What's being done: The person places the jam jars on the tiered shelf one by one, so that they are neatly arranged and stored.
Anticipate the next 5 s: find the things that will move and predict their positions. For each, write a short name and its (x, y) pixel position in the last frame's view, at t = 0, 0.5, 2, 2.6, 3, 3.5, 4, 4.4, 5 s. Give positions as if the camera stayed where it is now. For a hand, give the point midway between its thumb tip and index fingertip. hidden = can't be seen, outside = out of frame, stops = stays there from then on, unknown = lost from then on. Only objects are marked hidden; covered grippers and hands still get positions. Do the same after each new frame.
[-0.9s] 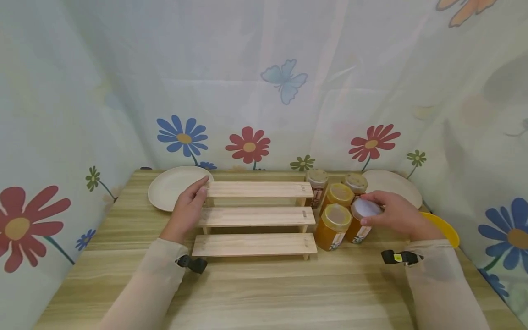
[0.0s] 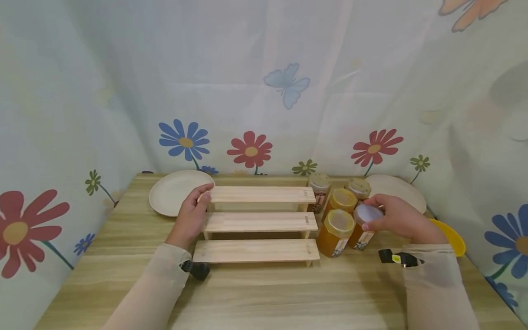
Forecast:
amber jam jar with white lid: (364, 226) (363, 226) (373, 218) (380, 197) (365, 186) (341, 187) (322, 191) (319, 191) (315, 186)
right hand: (354, 215) (354, 215) (365, 205) (376, 181) (366, 171) (343, 175) (322, 181) (317, 181) (310, 170)

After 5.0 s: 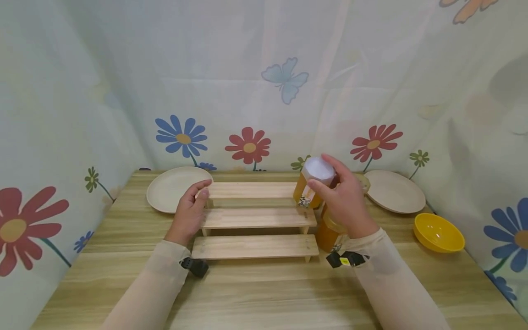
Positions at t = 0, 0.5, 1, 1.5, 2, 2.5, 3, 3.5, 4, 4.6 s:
amber jam jar with white lid: (314, 182) (307, 179) (301, 178) (287, 176) (269, 174) (255, 172) (244, 172) (236, 172) (230, 173) (222, 173)
right hand: (308, 166) (302, 160) (295, 159) (280, 157) (262, 156) (246, 156) (235, 155) (228, 154) (220, 155) (213, 156)

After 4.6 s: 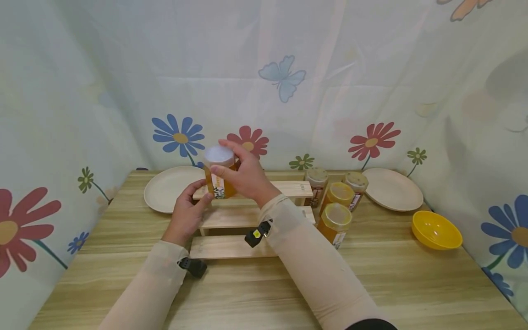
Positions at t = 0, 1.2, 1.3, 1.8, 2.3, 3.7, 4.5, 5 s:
right hand: (211, 154) (209, 154) (209, 153) (209, 154) (210, 153) (323, 203) (322, 213) (320, 214)

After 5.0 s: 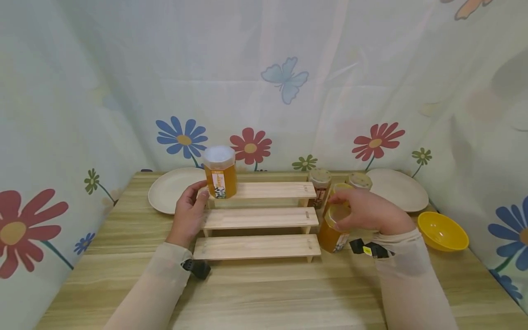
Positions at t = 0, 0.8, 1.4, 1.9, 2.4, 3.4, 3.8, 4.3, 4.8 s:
amber jam jar with yellow lid: (334, 228) (334, 228) (334, 228) (334, 229) (341, 206) (318, 185) (317, 183) (316, 181) (314, 178)
right hand: (324, 215) (326, 216) (325, 216) (326, 216) (333, 190) (315, 171) (316, 169) (314, 165) (309, 158)

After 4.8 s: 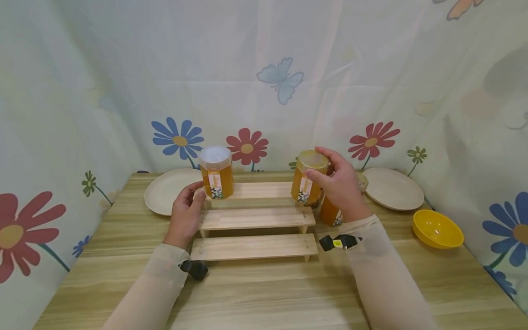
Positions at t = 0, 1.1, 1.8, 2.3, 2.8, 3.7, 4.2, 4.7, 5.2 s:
amber jam jar with yellow lid: (309, 178) (307, 176) (301, 174) (299, 174) (298, 173) (291, 171) stops
right hand: (305, 158) (307, 158) (300, 163) (299, 170) (298, 170) (292, 169) (291, 169) (291, 169) (308, 170)

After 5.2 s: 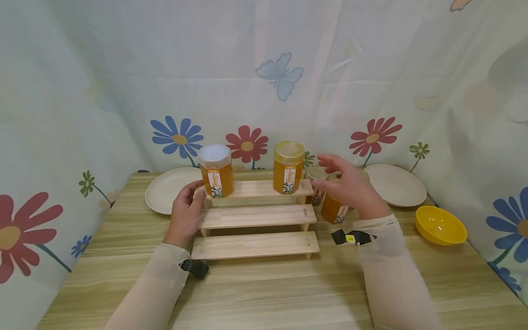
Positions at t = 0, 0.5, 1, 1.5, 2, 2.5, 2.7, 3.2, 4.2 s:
amber jam jar with yellow lid: (335, 207) (339, 203) (338, 203) (339, 206) (339, 207) (339, 210) (340, 209) (335, 213) (316, 209)
right hand: (308, 168) (328, 184) (330, 188) (330, 191) (330, 193) (329, 195) (329, 195) (320, 197) (305, 192)

